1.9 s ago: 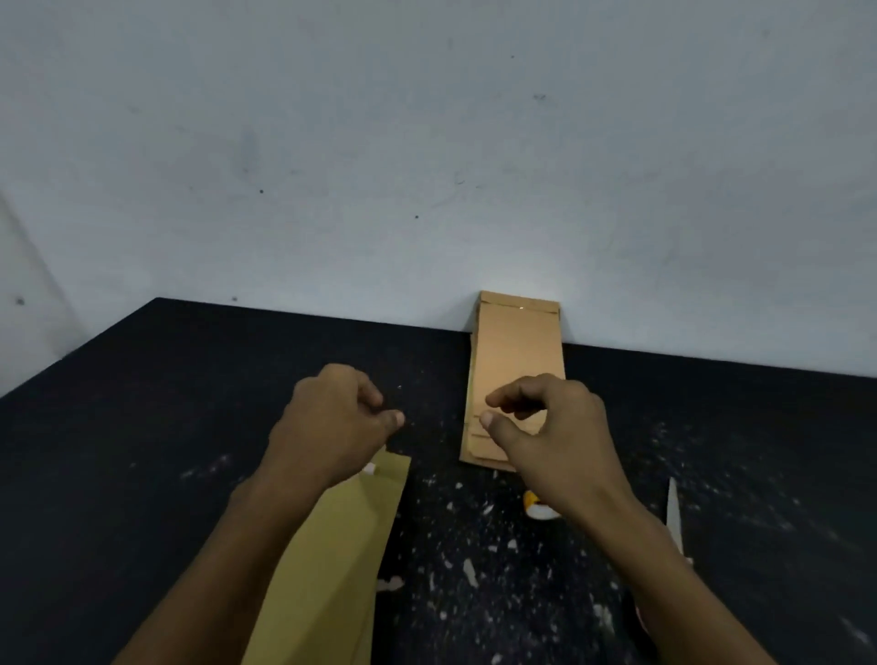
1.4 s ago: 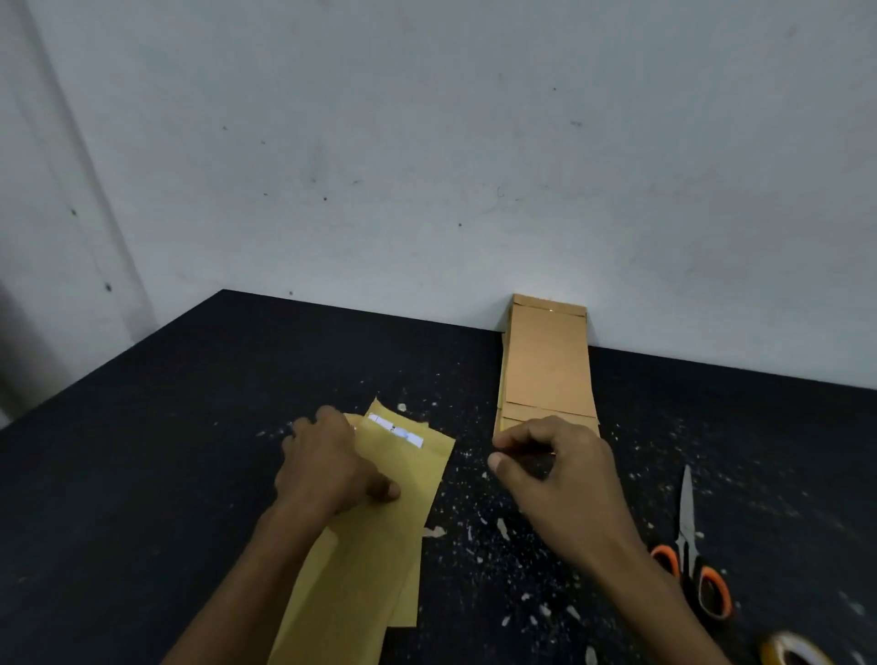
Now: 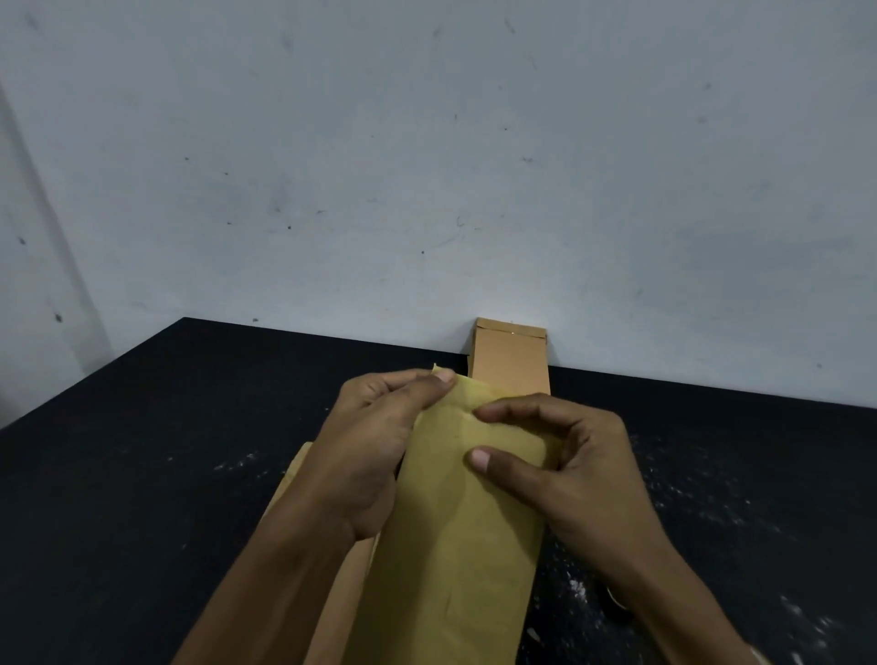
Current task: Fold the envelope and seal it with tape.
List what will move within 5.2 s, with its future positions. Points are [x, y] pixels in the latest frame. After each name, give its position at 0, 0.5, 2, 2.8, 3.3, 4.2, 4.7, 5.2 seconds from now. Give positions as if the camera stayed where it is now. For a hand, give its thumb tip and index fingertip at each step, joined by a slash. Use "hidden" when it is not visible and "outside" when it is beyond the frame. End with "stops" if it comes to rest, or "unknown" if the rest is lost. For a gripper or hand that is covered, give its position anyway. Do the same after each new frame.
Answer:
yellow envelope: [459, 535] [481, 534] [538, 625] [534, 662] stops
small yellow tape roll: [529, 495] [529, 495] [529, 495] [532, 504] [535, 494] [519, 515] [529, 513] [527, 520]
left hand: [447, 372]/[469, 396] [467, 381]/[494, 403] [500, 544]/[515, 507] [573, 492]/[540, 488] [567, 495]/[555, 499] [526, 497]/[537, 474] [522, 489]/[522, 443] [521, 508]/[513, 427]
right hand: [471, 461]/[477, 422] [475, 468]/[505, 437] [547, 553]/[540, 523] [560, 564]/[535, 552] [556, 559]/[533, 540] [541, 562]/[542, 511] [539, 518]/[516, 528] [533, 519]/[517, 544]

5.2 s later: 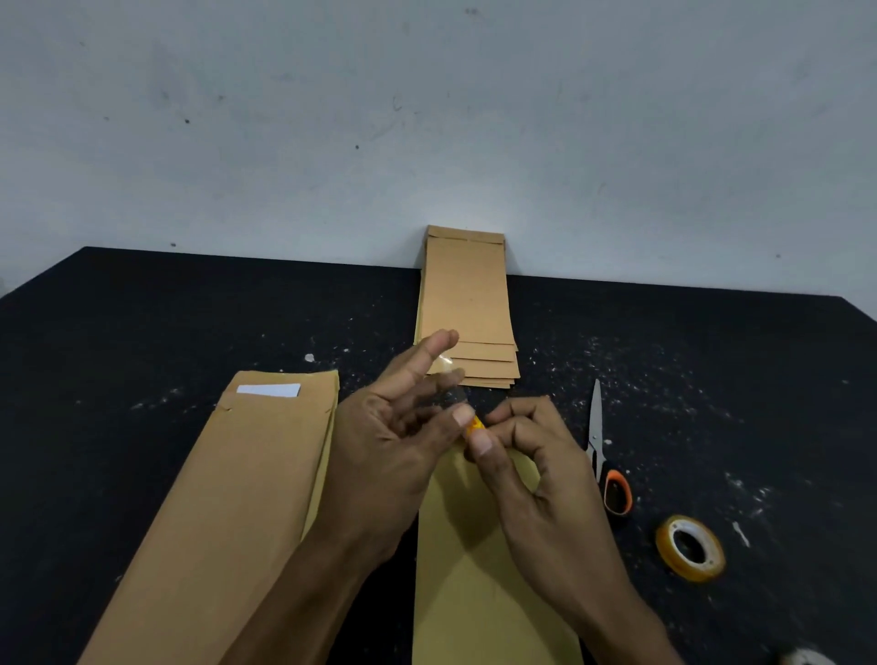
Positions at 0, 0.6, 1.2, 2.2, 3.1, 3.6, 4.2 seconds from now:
small yellow tape roll: [474, 428] [458, 438] [465, 447] [506, 501] [381, 499] [395, 531] [457, 482]
orange and black scissors: [598, 452] [598, 452] [598, 452] [606, 461] [544, 524] [539, 526] [593, 436]
left hand: [469, 417]/[456, 330] [460, 415]/[424, 318] [472, 430]/[406, 301] [507, 464]/[498, 312] [418, 453]/[450, 300] [430, 486]/[474, 331] [464, 441]/[469, 286]
right hand: [477, 425]/[463, 453] [465, 445]/[443, 459] [463, 436]/[452, 476] [595, 478]/[622, 462] [577, 606]/[532, 533] [561, 593]/[530, 538] [561, 454]/[595, 461]

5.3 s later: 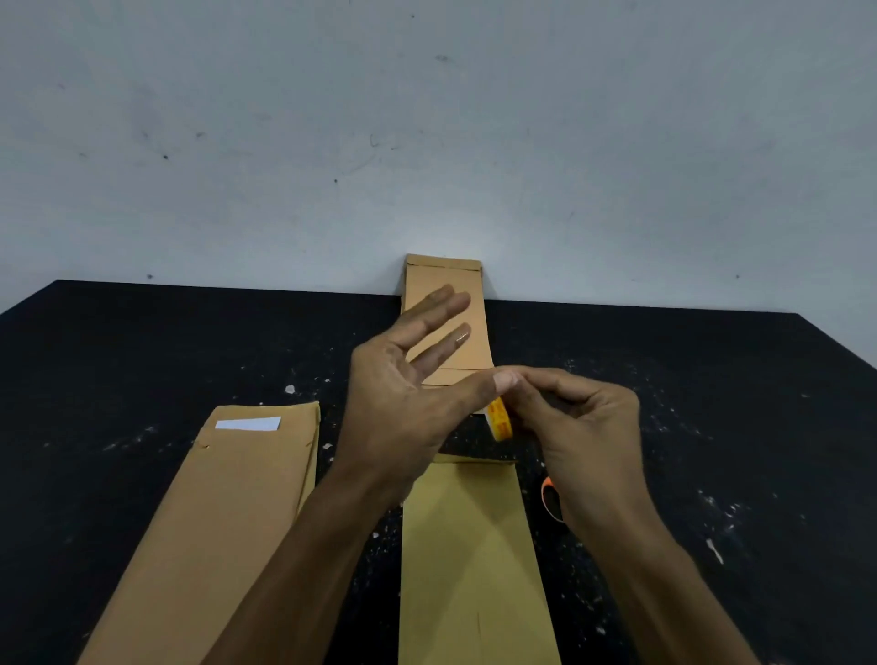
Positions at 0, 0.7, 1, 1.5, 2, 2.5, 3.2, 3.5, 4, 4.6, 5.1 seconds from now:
strip of clear tape: [462, 326] hidden hidden hidden [505, 319] [510, 324] [508, 330] [496, 346] [474, 408] [463, 463] [461, 481]
left hand: [524, 389]/[476, 295] [499, 418]/[489, 413] [504, 419]/[489, 416] [504, 344]/[490, 303] [450, 288]/[492, 276] [456, 294]/[490, 275] [445, 343]/[451, 329] [452, 334]/[473, 360] [444, 400]/[441, 420] [442, 449]/[430, 475] [454, 463]/[432, 477]
right hand: [510, 381]/[498, 367] [520, 400]/[516, 399] [512, 415]/[523, 408] [524, 392]/[526, 383] [513, 351]/[509, 356] [515, 354]/[516, 360] [551, 327]/[553, 336] [536, 339]/[537, 346] [496, 389]/[494, 402] [494, 462]/[500, 472] [473, 470]/[495, 484]

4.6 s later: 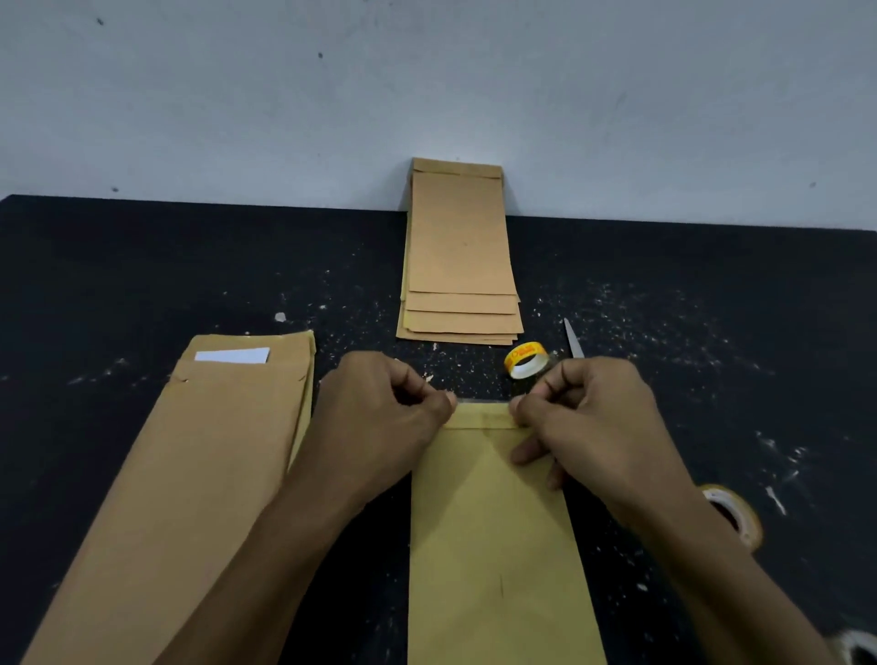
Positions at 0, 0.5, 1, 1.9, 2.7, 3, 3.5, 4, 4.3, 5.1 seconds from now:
yellow envelope: [496, 542] [496, 542] [496, 542] [496, 542] [496, 542] [507, 573] [478, 567] [471, 321] [460, 235] [453, 190]
strip of clear tape: [482, 402] [480, 421] [478, 424] [466, 428] [476, 429] [476, 429] [465, 404] [487, 208] [463, 181] [460, 157]
left hand: [458, 385]/[443, 414] [472, 401]/[446, 417] [472, 404]/[447, 416] [441, 413]/[429, 403] [435, 406]/[432, 375] [431, 412]/[436, 380] [409, 376]/[416, 376] [417, 271]/[422, 262] [428, 231]/[422, 224] [421, 229]/[408, 220]
right hand: [518, 400]/[526, 412] [493, 409]/[520, 425] [490, 412]/[516, 429] [489, 413]/[516, 431] [497, 431]/[538, 400] [537, 427]/[546, 414] [520, 417]/[540, 390] [521, 335]/[505, 335] [494, 250]/[503, 259] [473, 249]/[476, 249]

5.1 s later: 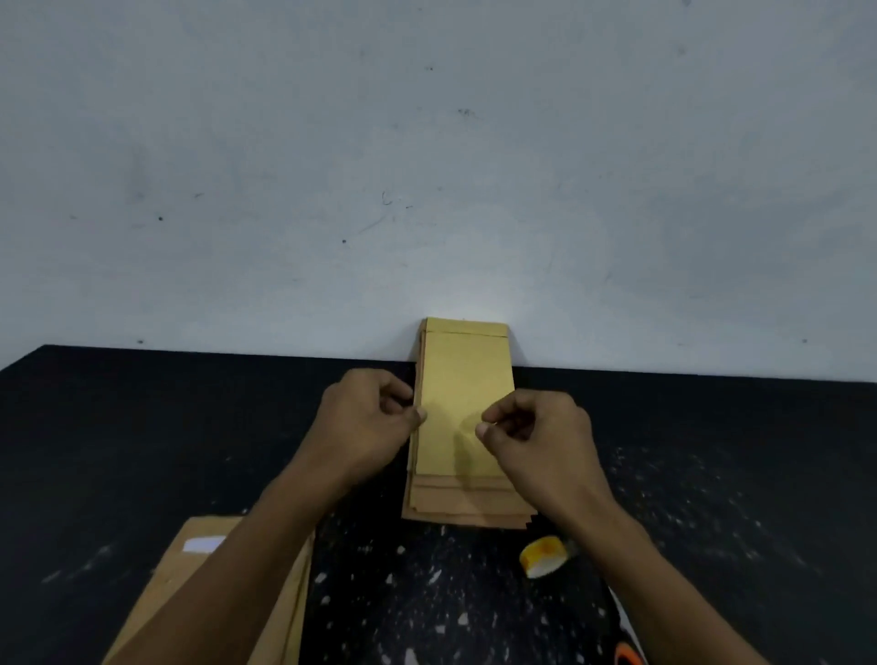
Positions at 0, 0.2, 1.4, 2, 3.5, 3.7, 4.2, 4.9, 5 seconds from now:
brown envelope: [171, 596] [171, 596] outside outside outside outside outside outside outside
left hand: [427, 405]/[414, 393] [357, 485]/[352, 470] [287, 595]/[302, 493] [362, 423]/[403, 457] [453, 616]/[459, 548] [439, 626]/[455, 579] [389, 636]/[444, 639] [454, 613]/[450, 596] [495, 579]/[497, 569]
right hand: [479, 424]/[482, 426] [426, 496]/[425, 508] [360, 599]/[376, 481] [430, 582]/[424, 507] [549, 626]/[575, 478] outside/[528, 600] outside/[512, 644] outside outside

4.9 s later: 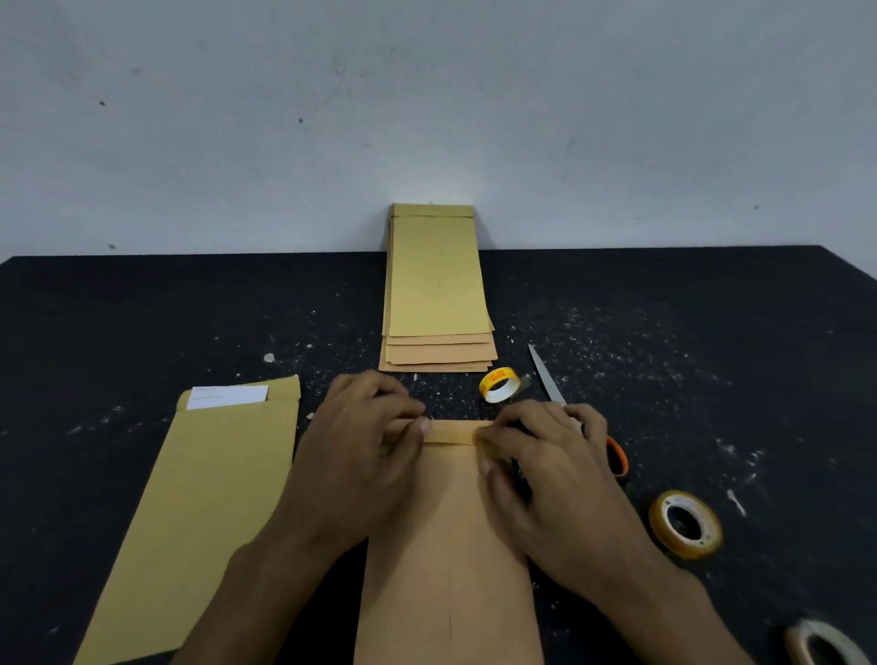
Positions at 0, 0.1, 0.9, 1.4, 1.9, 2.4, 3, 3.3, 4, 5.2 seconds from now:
small yellow tape roll: [499, 385] [499, 385] [509, 383] [493, 398] [496, 407] [452, 433] [448, 445] [442, 449] stops
left hand: [427, 414]/[425, 410] [460, 388]/[461, 383] [541, 364]/[528, 372] [496, 379]/[530, 376] [499, 415]/[511, 370] [456, 381]/[433, 345] [421, 367]/[465, 412] [415, 376]/[448, 409] [414, 410]/[431, 407] [441, 399]/[394, 338]
right hand: [492, 461]/[480, 455] [489, 456]/[480, 455] [524, 435]/[511, 411] [530, 435]/[523, 412] [482, 434]/[481, 408] [452, 457]/[442, 443] [461, 462]/[447, 446] [462, 465]/[443, 445] [443, 468]/[448, 463] [447, 445]/[439, 476]

